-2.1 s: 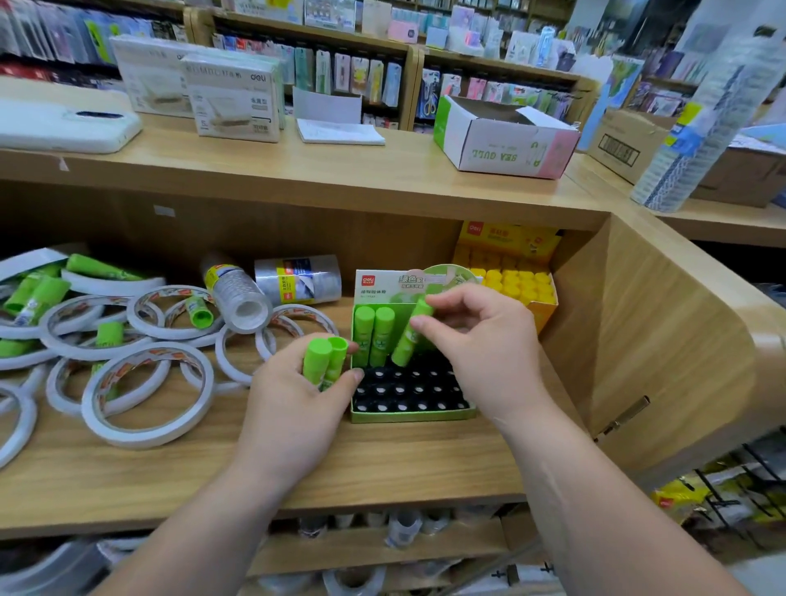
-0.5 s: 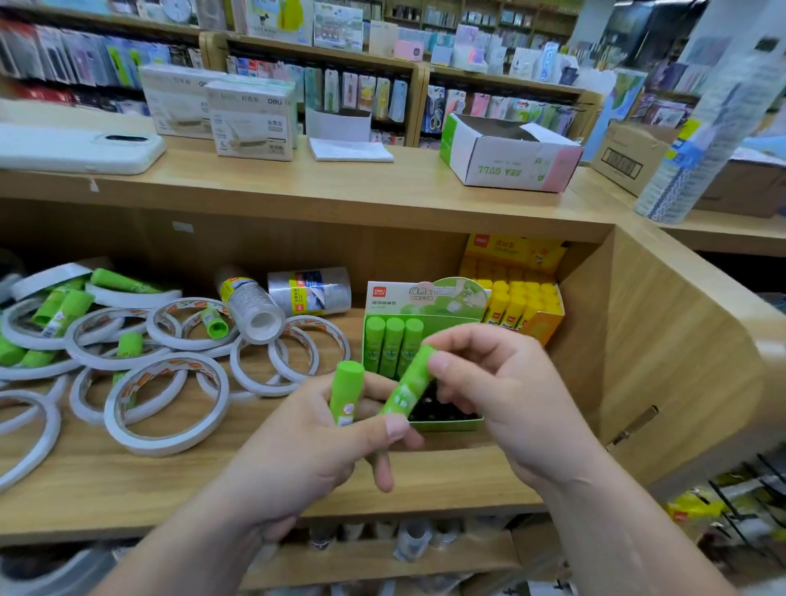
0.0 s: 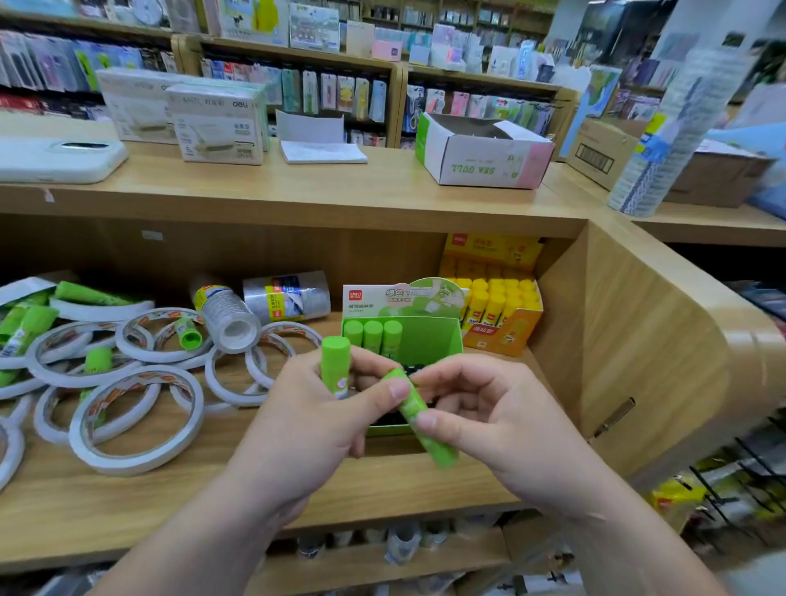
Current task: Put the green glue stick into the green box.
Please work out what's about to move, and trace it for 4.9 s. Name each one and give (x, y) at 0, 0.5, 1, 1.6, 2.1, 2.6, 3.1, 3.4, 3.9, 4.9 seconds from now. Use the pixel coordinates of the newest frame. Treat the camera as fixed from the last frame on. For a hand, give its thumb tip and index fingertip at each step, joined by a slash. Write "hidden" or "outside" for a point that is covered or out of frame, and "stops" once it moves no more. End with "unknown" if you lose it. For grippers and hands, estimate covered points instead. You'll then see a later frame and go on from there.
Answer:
green glue stick: (421, 418) (436, 342) (405, 347) stops
green glue stick: (335, 367) (314, 370) (319, 373) (302, 354) (381, 386) (431, 346) (422, 352) (418, 349) (425, 338) (425, 338)
green glue stick: (188, 333) (188, 333) (188, 333) (188, 333) (188, 333) (188, 333) (188, 333) (188, 333) (188, 333) (164, 329)
left hand: (399, 382)/(394, 376) (355, 374)/(336, 355) (346, 376)/(339, 368) (307, 353)/(333, 361) (399, 392)/(423, 364) (360, 398)/(347, 358) (379, 426)/(349, 354) (379, 420)/(345, 348) (319, 412)/(282, 371) (84, 401)/(76, 379)
right hand: (412, 424)/(413, 390) (437, 335)/(445, 309) (410, 339)/(416, 327) (418, 336)/(414, 322) (398, 374)/(413, 366) (445, 332)/(452, 324) (430, 342)/(430, 334) (432, 356)/(431, 332) (373, 382)/(371, 351) (148, 331)/(179, 315)

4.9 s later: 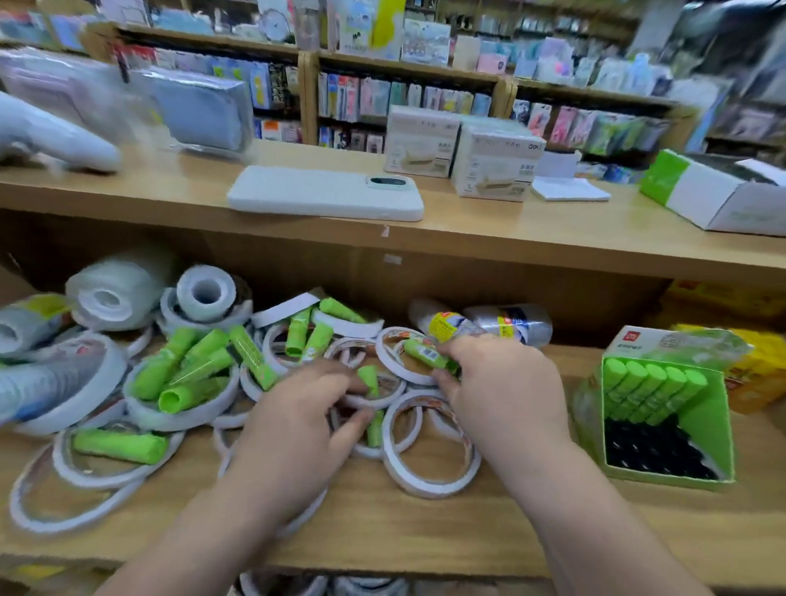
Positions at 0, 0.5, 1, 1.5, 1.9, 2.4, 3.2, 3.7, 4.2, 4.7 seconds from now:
green glue stick: (427, 354) (416, 350) (267, 381) (255, 405) (244, 398) (177, 428) (227, 416) (145, 450) (217, 432) (144, 451)
green glue stick: (371, 401) (371, 401) (371, 401) (370, 401) (350, 343) (208, 412) (250, 417) (173, 446) (245, 411) (166, 429)
green glue stick: (317, 344) (317, 344) (317, 344) (317, 344) (317, 344) (310, 349) (286, 419) (216, 441) (281, 461) (224, 462)
green glue stick: (343, 312) (343, 312) (343, 312) (343, 312) (343, 312) (343, 312) (343, 312) (334, 305) (271, 413) (198, 460)
left hand: (369, 417)/(363, 395) (349, 389)/(352, 395) (255, 364)/(287, 372) (241, 387)/(271, 379) (241, 369)/(278, 379) (208, 420)/(238, 399) (268, 413)/(300, 384) (193, 444)/(224, 412) (253, 419)/(299, 394) (194, 453)/(233, 419)
right hand: (429, 358)/(443, 342) (446, 369)/(442, 352) (361, 360)/(363, 353) (352, 367)/(362, 356) (359, 312)/(366, 293) (304, 323)/(326, 315) (280, 375)/(285, 366) (319, 302)/(332, 294) (280, 363)/(295, 364) (277, 320)/(304, 332)

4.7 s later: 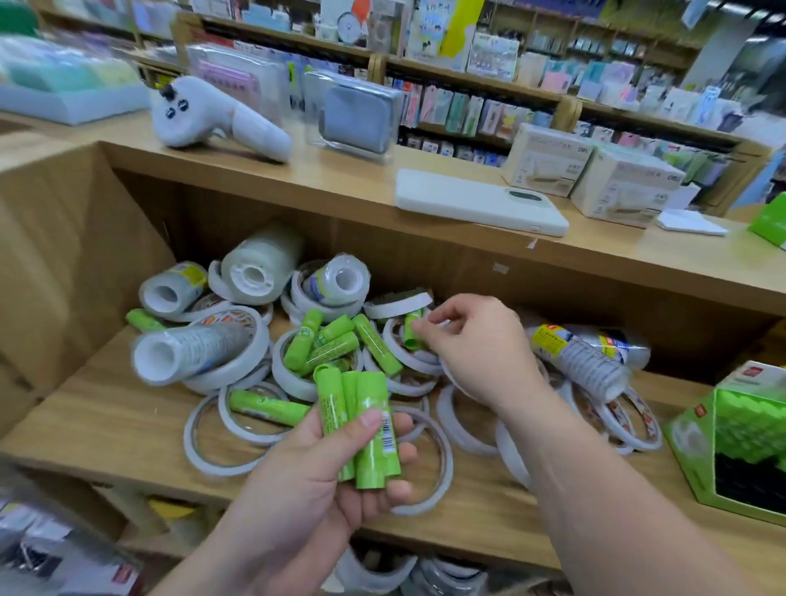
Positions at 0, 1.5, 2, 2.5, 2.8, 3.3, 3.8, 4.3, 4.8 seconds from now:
green glue stick: (333, 415) (207, 437) (341, 416) (652, 448) (681, 441) (684, 445) (686, 443) (686, 443) (692, 446)
green glue stick: (350, 399) (229, 412) (357, 389) (657, 430) (688, 422) (693, 424) (695, 421) (695, 422) (703, 423)
green glue stick: (388, 436) (258, 402) (379, 386) (670, 431) (695, 423) (699, 425) (701, 424) (700, 424) (705, 428)
green glue stick: (371, 430) (262, 471) (381, 458) (676, 498) (698, 478) stops
green glue stick: (413, 329) (296, 431) (409, 425) (694, 475) (711, 458) (714, 461) (716, 461) stops
green glue stick: (377, 344) (370, 335) (517, 364) outside outside outside outside stops
left hand: (391, 423)/(396, 399) (299, 429)/(304, 407) (426, 424)/(411, 399) (735, 482)/(694, 452) (733, 457)/(714, 432) (733, 461)/(716, 437) (735, 462)/(713, 433) (734, 464)/(712, 433) (733, 464)/(720, 433)
right hand: (413, 315)/(432, 329) (359, 339)/(355, 311) (511, 350)/(503, 333) outside outside outside outside outside outside

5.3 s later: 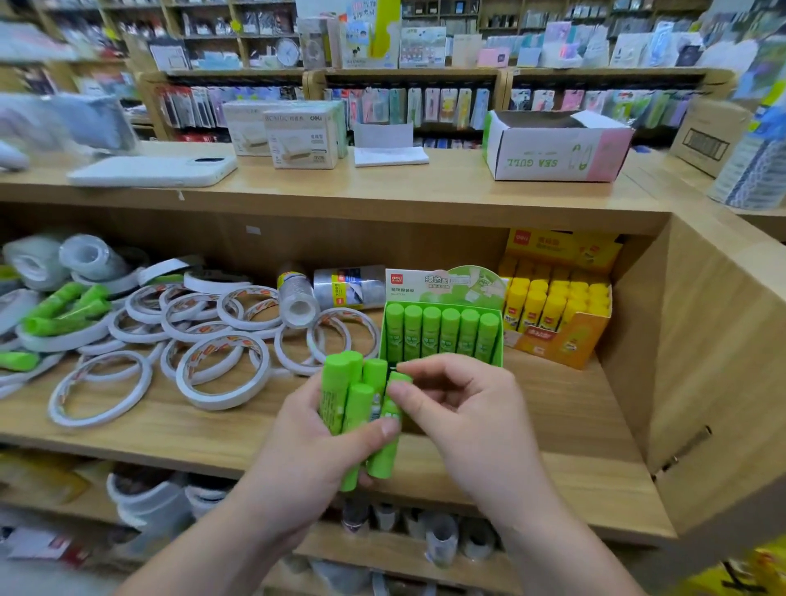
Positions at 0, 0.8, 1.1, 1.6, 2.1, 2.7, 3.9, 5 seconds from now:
green glue stick: (334, 392) (290, 352) (297, 354) (299, 355) (329, 356) (306, 342) (292, 342) (342, 356)
green glue stick: (352, 367) (308, 338) (314, 339) (317, 341) (354, 344) (326, 336) (313, 338) (361, 350)
green glue stick: (375, 380) (330, 366) (335, 369) (333, 373) (375, 361) (390, 341) (398, 343) (408, 344)
green glue stick: (354, 434) (306, 385) (312, 388) (309, 393) (341, 379) (328, 361) (324, 371) (421, 344)
green glue stick: (388, 425) (394, 343) (397, 339) (387, 340) stops
left hand: (404, 430)/(390, 391) (340, 358)/(339, 354) (341, 366)/(345, 359) (349, 381)/(346, 360) (375, 406)/(380, 361) (369, 367)/(348, 342) (347, 363)/(347, 338) (368, 367)/(371, 354)
right hand: (390, 390)/(396, 378) (401, 327)/(405, 316) (406, 329)/(403, 318) (393, 337)/(394, 306) (366, 359)/(387, 353) (405, 325)/(425, 314) (387, 319)/(408, 324) (430, 331)/(435, 324)

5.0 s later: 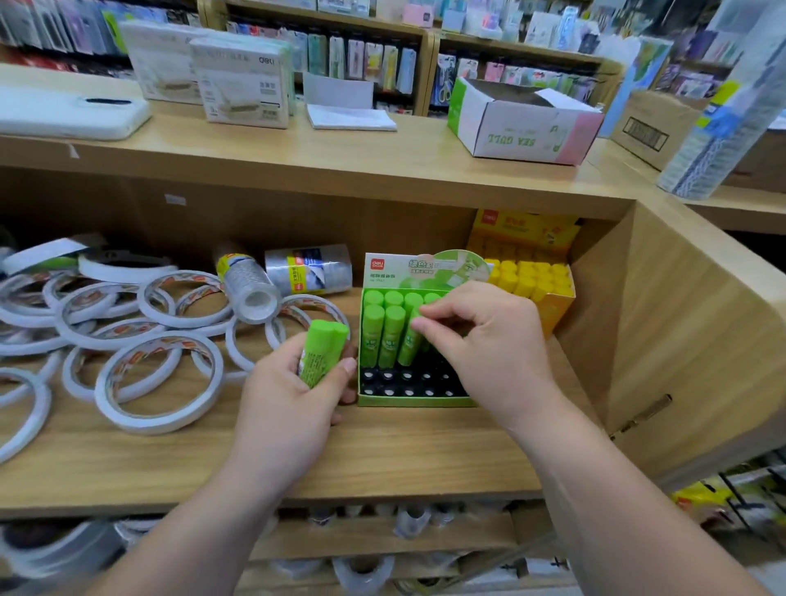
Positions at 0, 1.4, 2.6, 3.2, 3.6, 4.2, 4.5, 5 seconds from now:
green glue stick: (317, 354) (385, 379) (338, 353) (350, 379) (475, 382) (487, 354) (466, 332) (456, 333)
green glue stick: (336, 344) (428, 389) (428, 338) stops
left hand: (347, 363)/(351, 348) (459, 430)/(442, 391) (368, 366)/(357, 360) (334, 361)/(384, 363) (490, 387)/(499, 385) (429, 384)/(414, 365) (409, 398)/(369, 333) (394, 393)/(362, 325)
right hand: (416, 321)/(421, 313) (455, 370)/(459, 366) (435, 324)/(439, 319) (464, 306)/(453, 306) (495, 353)/(498, 350) (503, 336)/(516, 325) (472, 317)/(479, 307) (457, 318)/(460, 309)

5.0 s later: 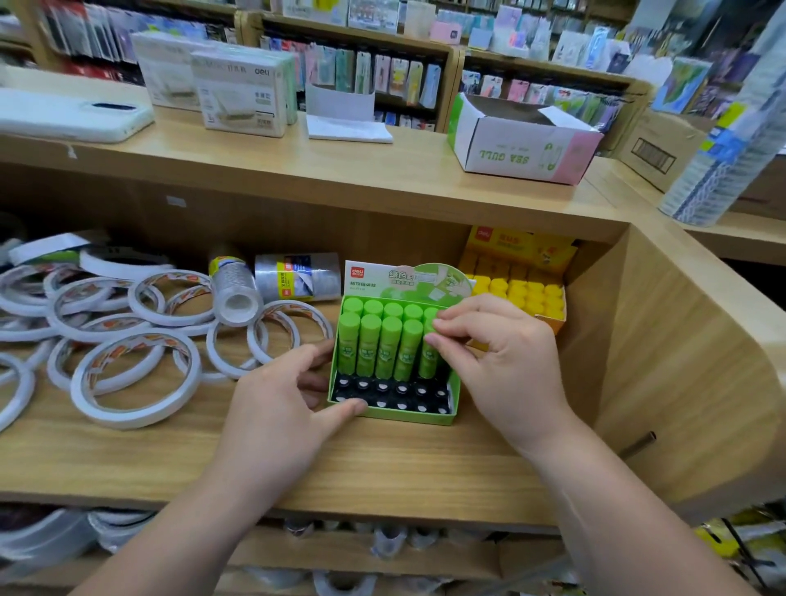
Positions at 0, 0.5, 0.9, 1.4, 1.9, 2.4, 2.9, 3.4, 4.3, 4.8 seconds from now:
green glue stick: (430, 350) (433, 351) (425, 352) (417, 354) (401, 352) hidden hidden hidden hidden hidden
left hand: (366, 407)/(341, 336) (367, 407)/(339, 337) (365, 406)/(340, 337) (362, 401)/(343, 347) (198, 436)/(175, 391) outside outside outside outside outside
right hand: (435, 335)/(438, 326) (445, 333)/(451, 331) (437, 342)/(438, 337) (430, 349)/(432, 340) (251, 398)/(266, 378) outside outside outside outside outside

